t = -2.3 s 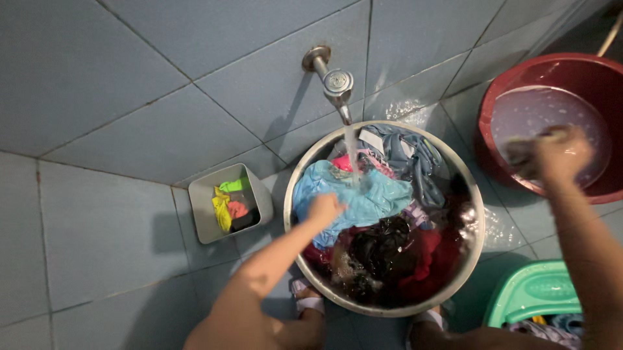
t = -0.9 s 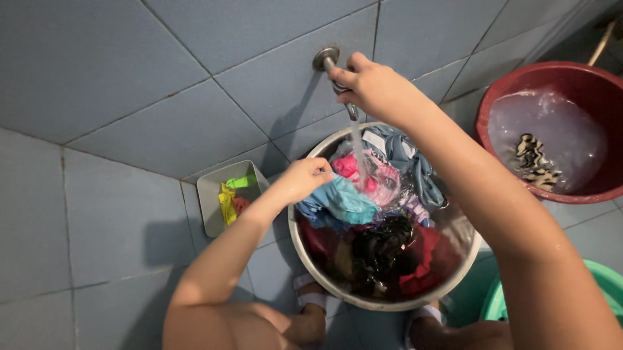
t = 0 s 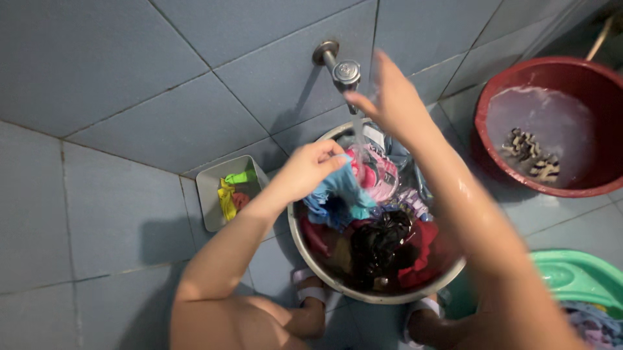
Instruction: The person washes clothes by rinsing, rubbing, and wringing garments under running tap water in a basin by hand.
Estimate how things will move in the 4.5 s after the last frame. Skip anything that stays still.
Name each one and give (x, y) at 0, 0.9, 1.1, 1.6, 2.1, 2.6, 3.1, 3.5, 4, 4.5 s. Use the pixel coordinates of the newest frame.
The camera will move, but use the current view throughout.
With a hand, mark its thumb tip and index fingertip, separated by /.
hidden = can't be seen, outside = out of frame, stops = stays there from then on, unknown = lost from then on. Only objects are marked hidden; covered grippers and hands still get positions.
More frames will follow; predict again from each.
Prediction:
light blue printed shirt: (337, 194) (354, 178) (353, 179) (359, 174) (361, 173) (372, 177) (364, 177) (346, 191) (348, 204) (357, 191)
left hand: (344, 163)/(341, 163) (351, 201)/(341, 191) (327, 191)/(315, 183) (315, 182)/(315, 181) (354, 176)/(356, 174) (383, 170)/(383, 163) (372, 149)/(371, 137) (335, 174)/(342, 168) (352, 192)/(345, 182) (349, 177)/(344, 172)
right hand: (350, 100)/(381, 57) (406, 182)/(419, 177) (363, 202)/(367, 201) (341, 194)/(344, 196) (411, 184)/(422, 179) (403, 164)/(409, 155) (400, 169)/(410, 142) (389, 175)/(381, 172) (367, 193)/(367, 188) (386, 176)/(382, 174)

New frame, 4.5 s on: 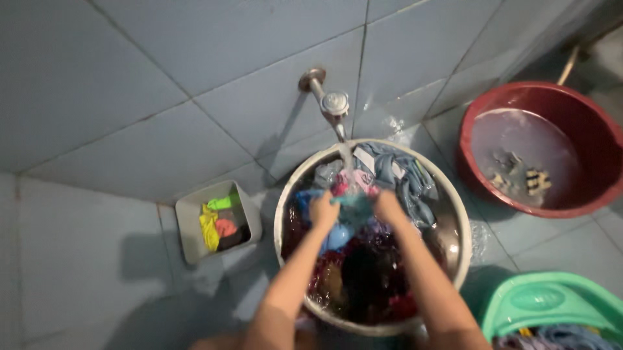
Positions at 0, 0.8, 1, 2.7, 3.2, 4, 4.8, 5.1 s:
light blue printed shirt: (346, 216) (378, 194) (343, 216) (380, 140) (349, 219) (348, 208) (302, 172) (334, 181)
left hand: (338, 202)/(332, 197) (296, 169)/(299, 149) (323, 221)/(321, 199) (250, 147)/(232, 88) (333, 222)/(333, 203) (353, 178)/(353, 162) (201, 145)/(201, 137) (323, 200)/(302, 169)
right hand: (375, 200)/(370, 198) (449, 142)/(452, 130) (371, 231)/(364, 212) unknown

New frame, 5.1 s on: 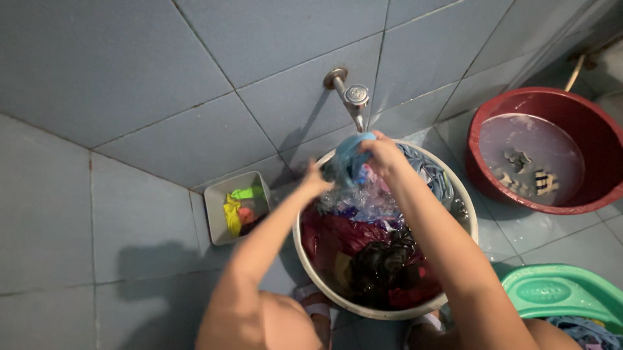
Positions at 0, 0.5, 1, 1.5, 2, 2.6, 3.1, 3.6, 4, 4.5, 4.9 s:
light blue printed shirt: (348, 160) (371, 168) (371, 165) (350, 188) (378, 267) (533, 140) (524, 141) stops
dark purple patterned garment: (380, 219) (380, 219) (380, 219) (380, 219) (380, 219) (383, 213) (367, 201) (379, 169) (431, 180) (446, 174) (409, 164)
left hand: (335, 185)/(317, 156) (364, 158)/(361, 146) (363, 155)/(367, 148) (362, 178)/(367, 181) (384, 268)/(387, 274) (354, 212)/(349, 204) (353, 183)/(354, 184) (340, 145)/(343, 152) (385, 207)/(381, 179) (328, 170)/(328, 172) (376, 197)/(367, 192)
right hand: (360, 148)/(362, 137) (384, 178)/(375, 179) (386, 158)/(369, 155) (347, 208)/(353, 202) (355, 298)/(351, 291) (538, 138)/(563, 136) (359, 207)/(366, 204) (398, 157)/(395, 158) (484, 140)/(465, 142) (568, 146)/(572, 150) (437, 144)/(436, 142)

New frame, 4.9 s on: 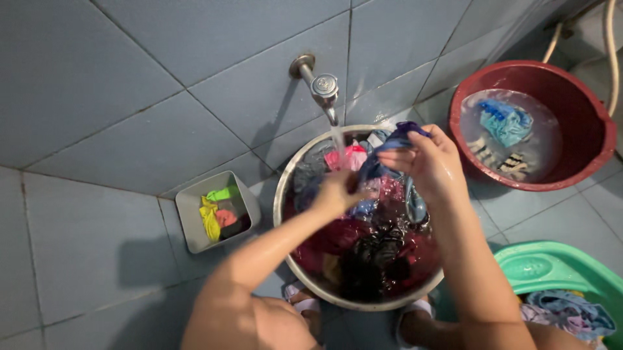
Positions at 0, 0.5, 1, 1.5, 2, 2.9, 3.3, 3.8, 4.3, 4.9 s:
dark purple patterned garment: (385, 163) (371, 166) (338, 189) (353, 192) (343, 185) (349, 182) (371, 149) (351, 198) (360, 176) (357, 195)
left hand: (360, 188)/(350, 184) (336, 156)/(341, 160) (340, 158)/(338, 158) (351, 177)/(352, 170) (322, 182)/(326, 170) (317, 195)/(315, 186) (271, 102)/(285, 83) (324, 183)/(318, 168) (332, 192)/(335, 181) (327, 187)/(329, 178)
right hand: (417, 132)/(417, 130) (463, 125)/(474, 122) (350, 189)/(355, 183) (377, 154)/(373, 157) (382, 193)/(385, 189) (386, 187)/(382, 186) (470, 80)/(442, 49) (382, 187)/(376, 166) (353, 209)/(349, 192) (360, 184)/(361, 172)

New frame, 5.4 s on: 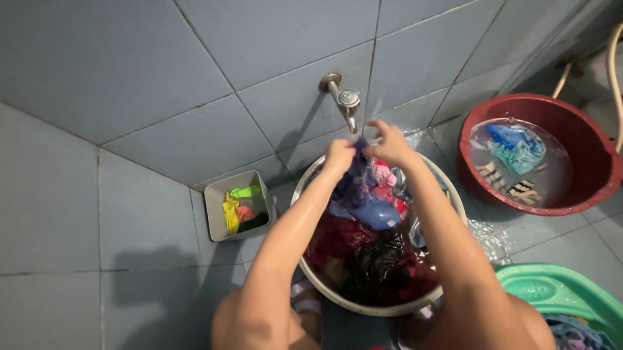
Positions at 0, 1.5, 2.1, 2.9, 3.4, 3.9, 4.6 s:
dark purple patterned garment: (364, 190) (381, 171) (364, 162) (367, 245) (498, 173) (521, 173) (521, 173)
pink printed garment: (386, 181) (386, 181) (386, 181) (386, 181) (377, 165) (376, 180) (363, 188)
left hand: (358, 150)/(358, 147) (378, 174)/(379, 155) (345, 160)/(354, 153) (372, 234)/(376, 242) (409, 183)/(410, 168) (360, 210)/(359, 206) (350, 196)/(345, 196)
right hand: (363, 157)/(371, 129) (378, 166)/(365, 168) (375, 159)/(379, 148) (351, 282)/(340, 273) (526, 163)/(517, 160) (403, 190)/(397, 184) (365, 211)/(372, 211)

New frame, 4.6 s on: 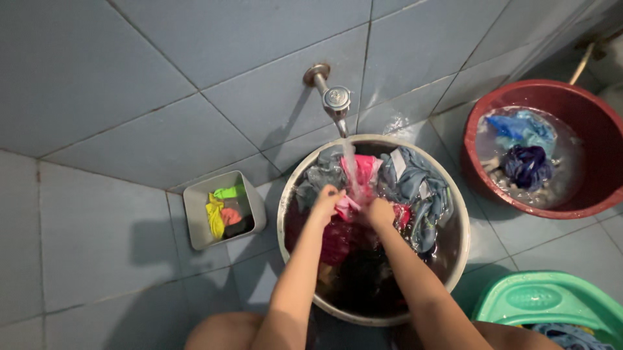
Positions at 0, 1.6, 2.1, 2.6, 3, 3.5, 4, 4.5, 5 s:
pink printed garment: (358, 187) (366, 181) (402, 132) (355, 193) (353, 196) (338, 176) (352, 196) (337, 169) (341, 166)
left hand: (344, 192)/(339, 192) (332, 160)/(335, 140) (301, 99)/(282, 49) (343, 202)/(340, 190) (343, 210)/(345, 191) (299, 150)/(299, 132) (359, 172)/(357, 166) (326, 144)/(320, 138) (324, 188)/(316, 171)
right hand: (361, 207)/(368, 206) (406, 168)/(399, 153) unknown

